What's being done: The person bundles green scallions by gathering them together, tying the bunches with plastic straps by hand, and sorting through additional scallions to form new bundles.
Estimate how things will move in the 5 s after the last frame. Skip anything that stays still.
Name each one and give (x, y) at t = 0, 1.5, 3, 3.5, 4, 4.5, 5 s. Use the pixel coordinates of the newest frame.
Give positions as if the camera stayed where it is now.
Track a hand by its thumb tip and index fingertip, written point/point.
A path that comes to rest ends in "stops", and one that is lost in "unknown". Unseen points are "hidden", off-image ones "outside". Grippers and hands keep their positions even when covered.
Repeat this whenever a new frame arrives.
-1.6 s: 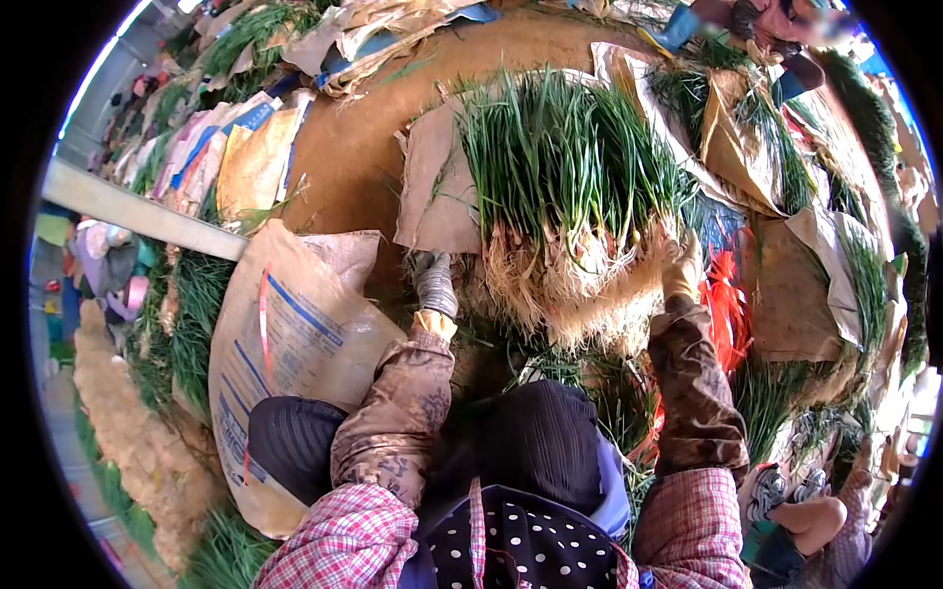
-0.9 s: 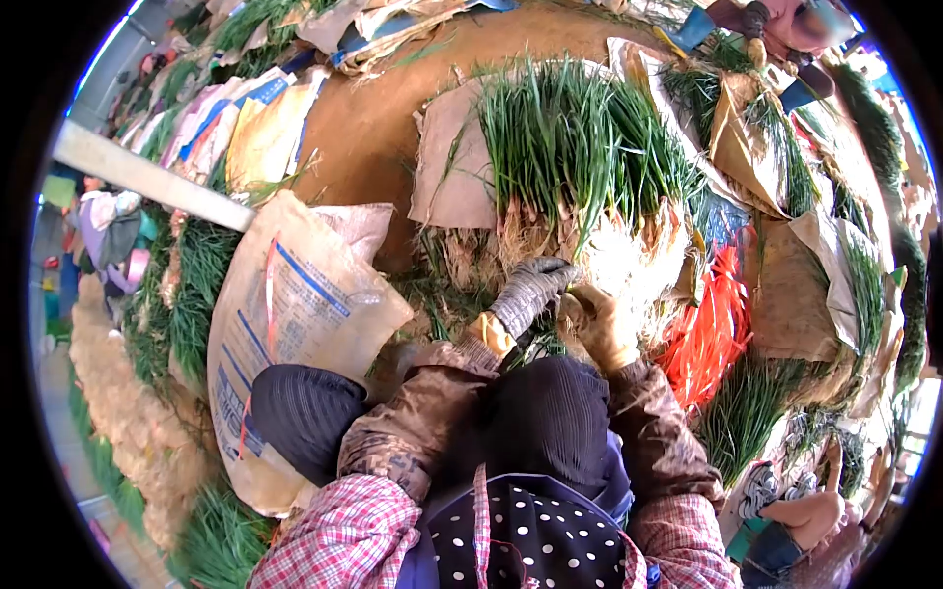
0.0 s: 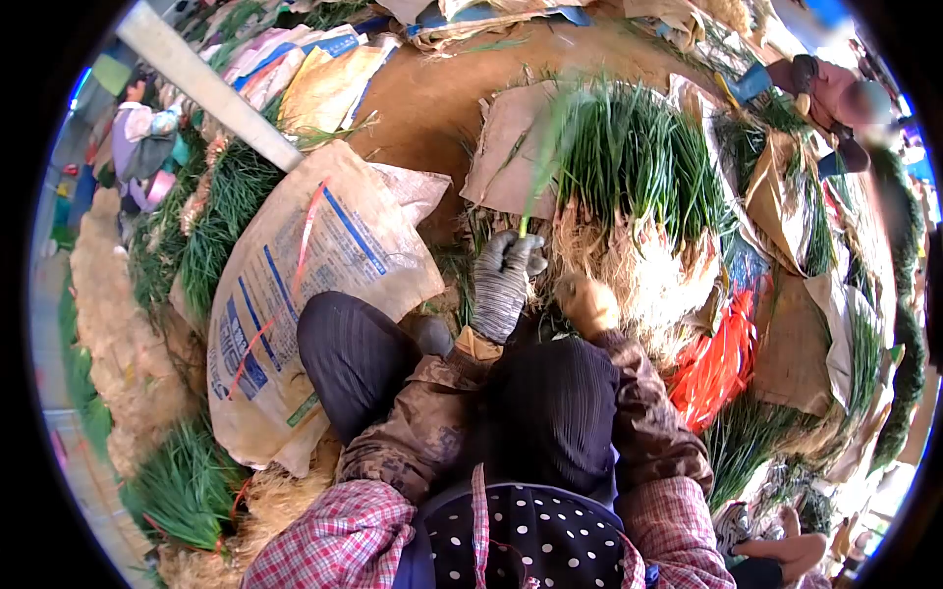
bunch of green scallions: (539, 180) (507, 205) (497, 243) (518, 225) (514, 218) (521, 218) (530, 216)
left hand: (528, 244)/(532, 240) (539, 259)/(539, 258) (520, 284)/(514, 281) (535, 277)/(533, 273) (534, 266)/(540, 263) (543, 268)/(541, 280) (553, 265)/(553, 264)
right hand: (557, 287)/(565, 283) (558, 257)/(570, 261) (520, 307)/(519, 308) (568, 269)/(553, 264) (571, 357)/(577, 358) (564, 217)/(571, 223) (600, 267)/(604, 271)

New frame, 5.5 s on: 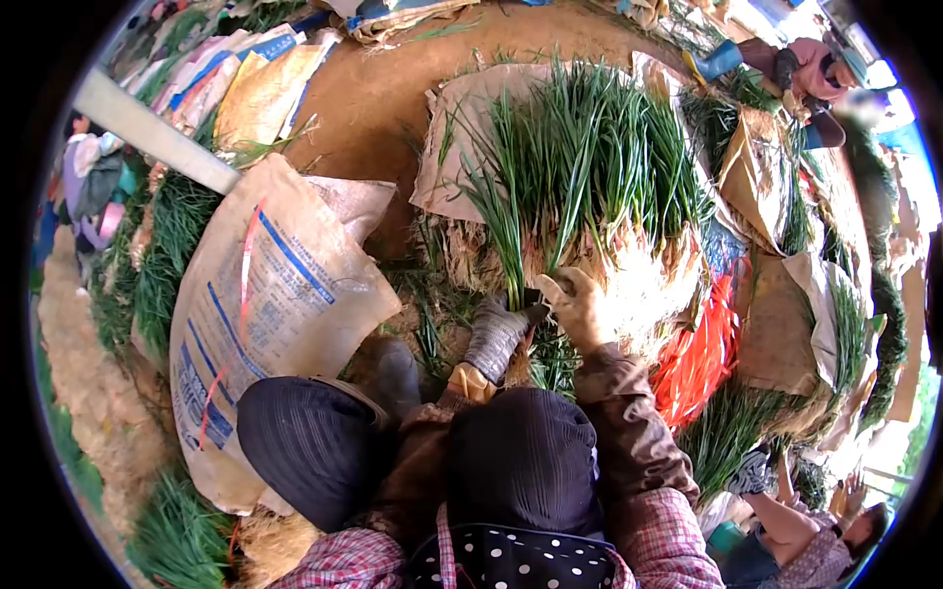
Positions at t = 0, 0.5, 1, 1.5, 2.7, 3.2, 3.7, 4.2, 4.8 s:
left hand: (541, 308)/(533, 310) (528, 291)/(529, 293) (558, 313)/(551, 307) (557, 311)/(548, 312) (541, 305)/(536, 299) (533, 297)/(527, 289) (548, 299)/(541, 296) (565, 304)/(558, 305) (547, 293)/(541, 295)
right hand: (542, 282)/(548, 279) (561, 298)/(584, 272) (548, 292)/(553, 298) (601, 254)/(613, 251) (548, 276)/(567, 274) (623, 420)/(628, 428) (611, 282)/(617, 256) (564, 332)/(570, 332) (554, 338)/(558, 332)

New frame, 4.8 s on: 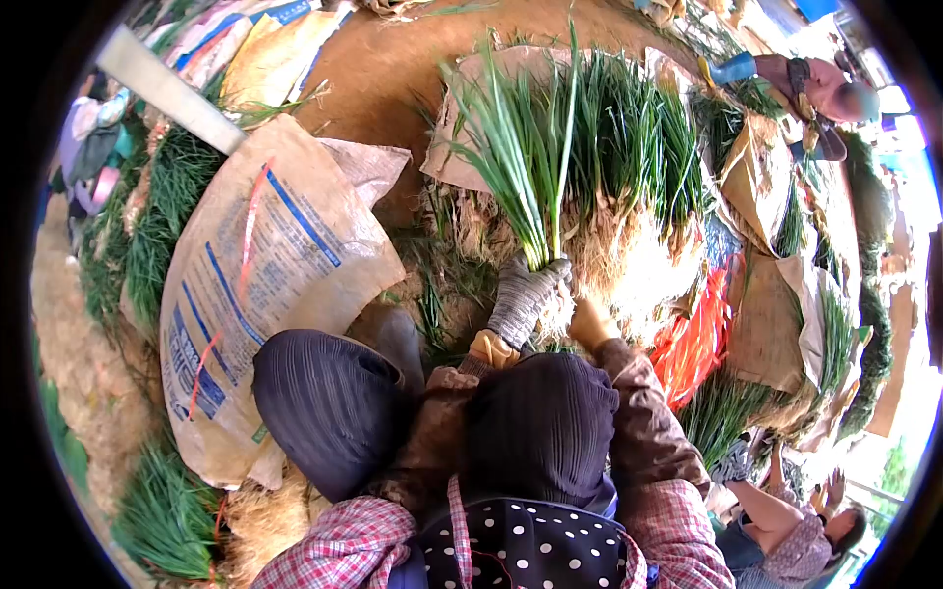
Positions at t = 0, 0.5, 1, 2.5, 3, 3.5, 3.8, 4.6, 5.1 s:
bunch of green scallions: (530, 203) (524, 209) (533, 213) (533, 206) (543, 207) (550, 208) (551, 201) (532, 204) (537, 205)
left hand: (565, 264)/(558, 265) (562, 261)/(560, 257) (561, 278)/(545, 274) (552, 272)/(549, 269) (582, 272)/(576, 267) (583, 276)/(580, 270) (579, 273)/(569, 266) (568, 262)/(566, 262) (574, 267)/(571, 263)
right hand: (559, 313)/(563, 307) (585, 231)/(587, 230) (566, 243)/(570, 245) (573, 362)/(582, 354) (635, 222)/(642, 222) (597, 259)/(591, 264) (620, 218)/(618, 220) (679, 229)/(673, 229) (668, 191)/(653, 198)

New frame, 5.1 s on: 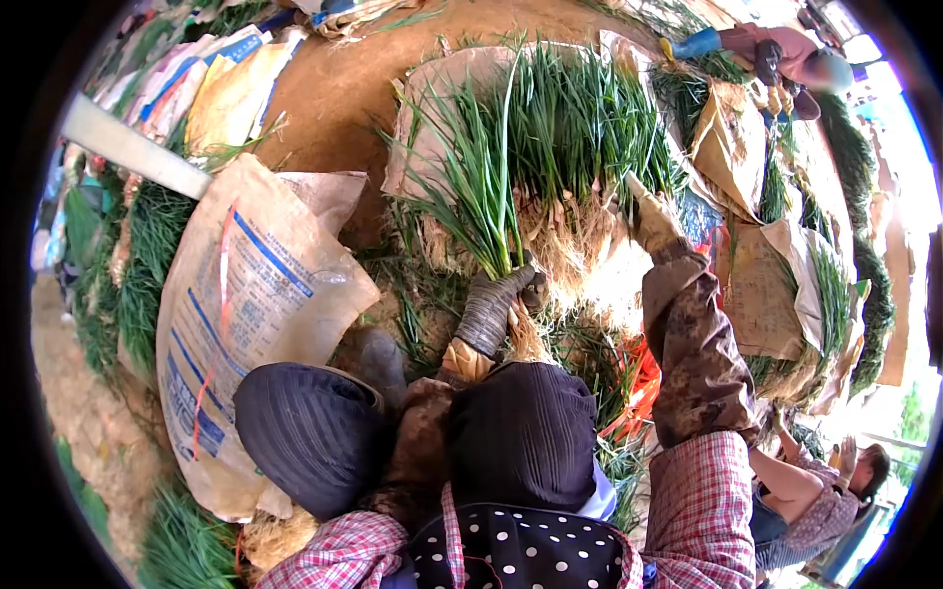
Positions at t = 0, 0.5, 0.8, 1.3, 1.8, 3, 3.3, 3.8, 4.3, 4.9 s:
bunch of green scallions: (486, 211) (482, 210) (482, 212) (482, 213) (482, 213) (486, 214) (482, 212) (494, 219) (492, 218) (472, 227)
left hand: (532, 269)/(529, 265) (523, 268)/(517, 270) (522, 269)/(516, 269) (523, 267)/(518, 273) (523, 270)/(521, 265) (526, 273)/(527, 268) (530, 264)/(524, 268) (529, 272)/(524, 285) (527, 284)/(521, 279) (518, 276)/(515, 282)
right hand: (627, 174)/(613, 183) (634, 182)/(636, 191) (625, 180)/(631, 177) (640, 196)/(646, 190) (660, 201)/(650, 194) (613, 306)/(624, 291) (584, 204)/(596, 221) (524, 264)/(531, 253) (529, 235)/(521, 238) (555, 209)/(572, 193)

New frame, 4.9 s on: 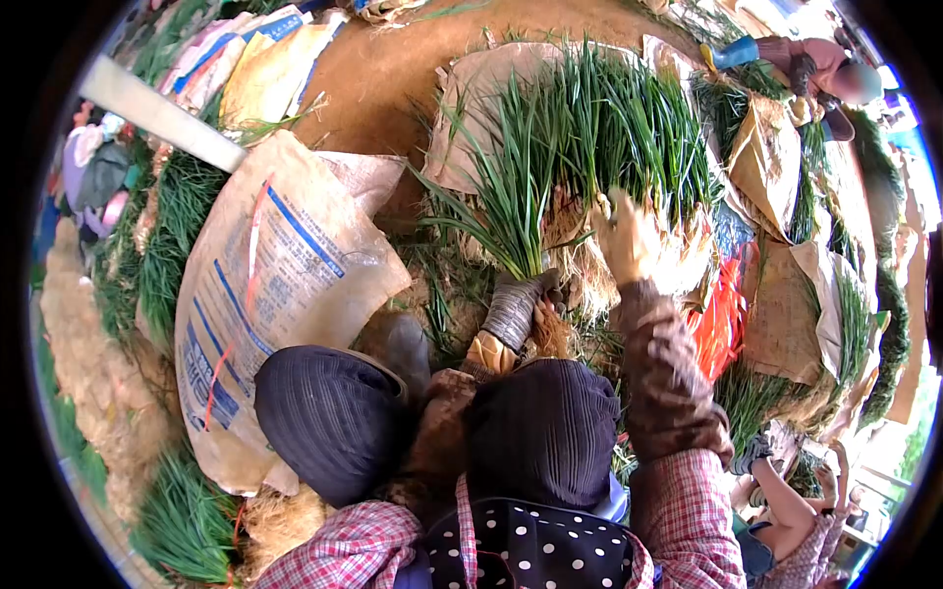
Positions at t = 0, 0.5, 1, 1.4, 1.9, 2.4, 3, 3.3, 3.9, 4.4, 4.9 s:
bunch of green scallions: (514, 221) (515, 215) (511, 211) (505, 209) (542, 218) (541, 216) (521, 208) (476, 201) (502, 213) (516, 218) (500, 212)
left hand: (556, 274)/(552, 280) (553, 270)/(549, 267) (554, 268)/(547, 263) (548, 263)/(541, 262) (573, 282)/(566, 276) (565, 279)/(564, 275) (552, 264)/(549, 261) (514, 246)/(521, 225) (545, 274)/(540, 269) (551, 280)/(540, 289) (542, 277)/(518, 288)
right hand: (597, 210)/(614, 196) (593, 183)/(606, 183) (599, 177)/(603, 183) (609, 165)/(608, 170) (587, 245)/(587, 244) (581, 230)/(572, 229) (562, 274)/(577, 254) (601, 462)/(602, 452) (571, 258)/(574, 262) (543, 242)/(549, 236) (580, 227)/(592, 229)

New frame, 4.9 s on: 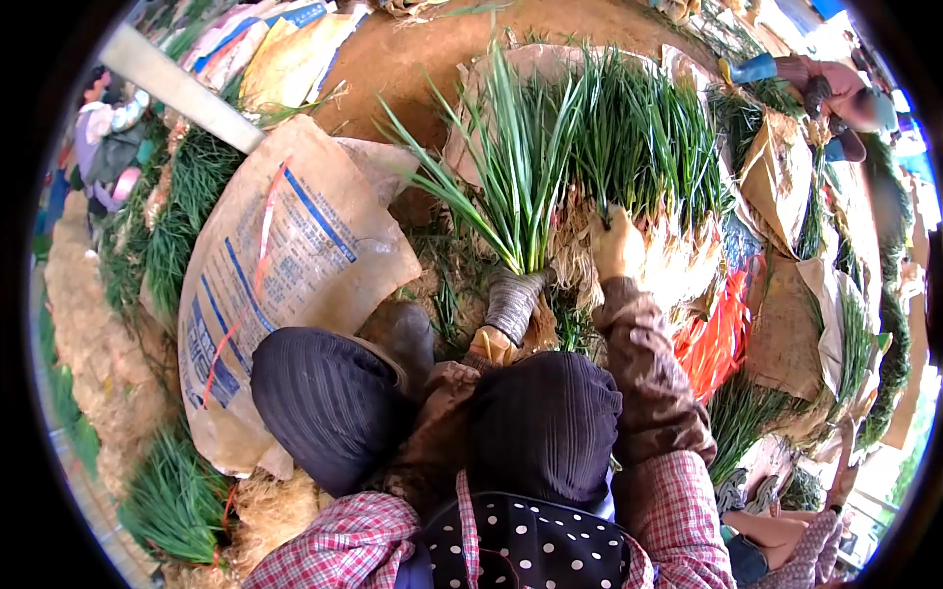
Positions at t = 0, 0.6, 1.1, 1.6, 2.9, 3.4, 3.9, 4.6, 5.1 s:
bunch of green scallions: (516, 206) (531, 206) (533, 218) (492, 203) (495, 195) (504, 205) (501, 208) (515, 212) (510, 218)
left hand: (553, 273)/(529, 282) (564, 283)/(556, 278) (561, 281)/(561, 277) (534, 262)/(531, 246) (531, 263)/(516, 269) (541, 265)/(542, 265) (543, 268)/(539, 260) (553, 265)/(549, 263) (550, 277)/(548, 275)
right hand: (593, 227)/(604, 230) (566, 238)/(565, 239) (575, 249)/(573, 253) (569, 292)/(574, 288) (560, 263)/(567, 262) (569, 269)/(560, 269) (603, 233)/(610, 239) (573, 213)/(571, 226) (562, 268)/(557, 263)

